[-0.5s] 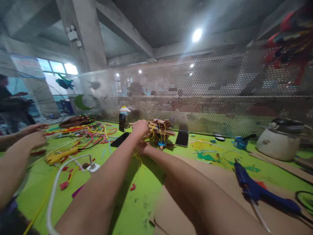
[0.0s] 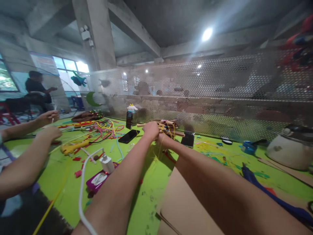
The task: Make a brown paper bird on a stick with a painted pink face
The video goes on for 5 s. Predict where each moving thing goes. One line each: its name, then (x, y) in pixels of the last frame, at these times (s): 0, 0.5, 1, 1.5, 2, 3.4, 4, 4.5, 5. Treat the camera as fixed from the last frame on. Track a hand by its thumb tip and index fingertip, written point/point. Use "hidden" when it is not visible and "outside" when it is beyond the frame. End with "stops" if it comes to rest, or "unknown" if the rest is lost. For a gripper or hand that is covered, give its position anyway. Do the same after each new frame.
bundle of brown paper sticks with yellow strings: (165, 128) (164, 126) (165, 125) (166, 125) (164, 125) (162, 127) (164, 129) (164, 131) (165, 135)
brown paper stick with blue flower: (168, 144) (168, 145) (161, 146) (153, 150) stops
left hand: (158, 130)/(155, 127) (155, 126)/(152, 123) (157, 127)/(152, 123) (155, 127)/(152, 124) (153, 127)/(151, 125) (150, 131)/(150, 128) (157, 131)/(153, 130) (157, 133)/(155, 132) (162, 138)/(157, 134)

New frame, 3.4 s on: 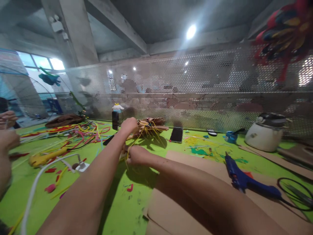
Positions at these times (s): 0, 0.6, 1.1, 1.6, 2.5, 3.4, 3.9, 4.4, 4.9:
bundle of brown paper sticks with yellow strings: (149, 126) (151, 128) (151, 130) (153, 134) (153, 136) (149, 134) stops
clear plastic scrap: hidden hidden (144, 171) (144, 171) (153, 184) (196, 176) (191, 175) hidden hidden
left hand: (137, 131)/(137, 128) (144, 131)/(140, 130) (144, 133)/(142, 132) (150, 138)/(145, 134) (143, 130)/(142, 126) (198, 174)/(203, 175) (194, 172)/(190, 181) (179, 175)/(170, 185) (181, 175)/(176, 166)
right hand: (129, 161)/(125, 154) (141, 162)/(140, 157) (152, 154)/(152, 150) (133, 160)/(133, 154) (151, 180)/(154, 180) (214, 176)/(209, 174) (214, 176)/(211, 182) unknown

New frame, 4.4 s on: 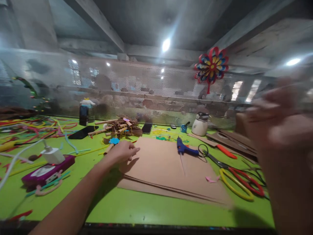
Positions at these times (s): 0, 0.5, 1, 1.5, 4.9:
left hand: (141, 149)/(134, 157) (144, 152)/(141, 148) (144, 157)/(140, 157) (143, 157)/(137, 161) (174, 148)/(176, 150)

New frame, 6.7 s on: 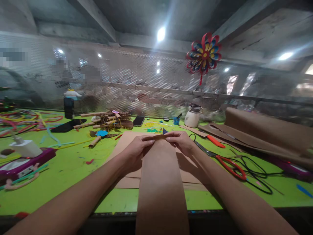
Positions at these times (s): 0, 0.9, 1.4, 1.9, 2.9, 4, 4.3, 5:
brown paper strip: (161, 181) (164, 185) (166, 186) (167, 185) (171, 185) (171, 185) (174, 186) (179, 186)
left hand: (158, 142)/(162, 136) (160, 144)/(163, 141) (163, 145)/(163, 152) (162, 147)/(158, 155) (163, 146)/(166, 152) (165, 147)/(160, 157) (165, 148)/(162, 158) (164, 150)/(165, 152)
right hand: (166, 141)/(164, 137) (167, 143)/(165, 141) (163, 147)/(162, 145) (166, 146)/(164, 143) (164, 145)/(165, 146) (162, 145)/(165, 147) (165, 145)/(167, 146) (169, 142)/(172, 144)

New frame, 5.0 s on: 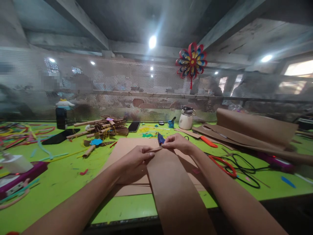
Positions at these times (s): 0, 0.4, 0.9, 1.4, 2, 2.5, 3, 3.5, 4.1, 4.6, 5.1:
brown paper strip: (174, 189) (168, 185) (166, 185) (168, 186) (173, 188) (173, 188) (170, 189) (169, 190) (173, 189) (174, 189) (174, 185)
left hand: (158, 154)/(159, 156) (153, 149)/(159, 144) (151, 151)/(155, 151) (153, 146)/(152, 144) (157, 151)/(154, 158) (157, 150)/(154, 156) (156, 150)/(153, 156) (158, 152)/(152, 158) (159, 149)/(155, 159) (158, 149)/(153, 159) (157, 147)/(157, 156)
right hand: (163, 146)/(167, 148) (163, 142)/(165, 144) (164, 143)/(166, 144) (162, 145)/(164, 146) (160, 148)/(160, 149) (158, 149)/(161, 151) (161, 148)/(163, 149) (160, 150)/(161, 153) (161, 147)/(163, 149) (165, 145)/(168, 147) (166, 145)/(167, 146)

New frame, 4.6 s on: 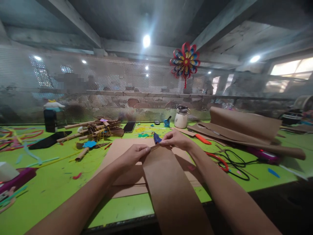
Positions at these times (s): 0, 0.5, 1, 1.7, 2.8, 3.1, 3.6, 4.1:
right hand: (161, 144)/(164, 147) (162, 145)/(163, 146) (159, 148)/(157, 145) (158, 149)/(154, 147) (154, 150)/(157, 151) (156, 150)/(158, 152) (157, 144)/(158, 150) (156, 145)/(160, 148)

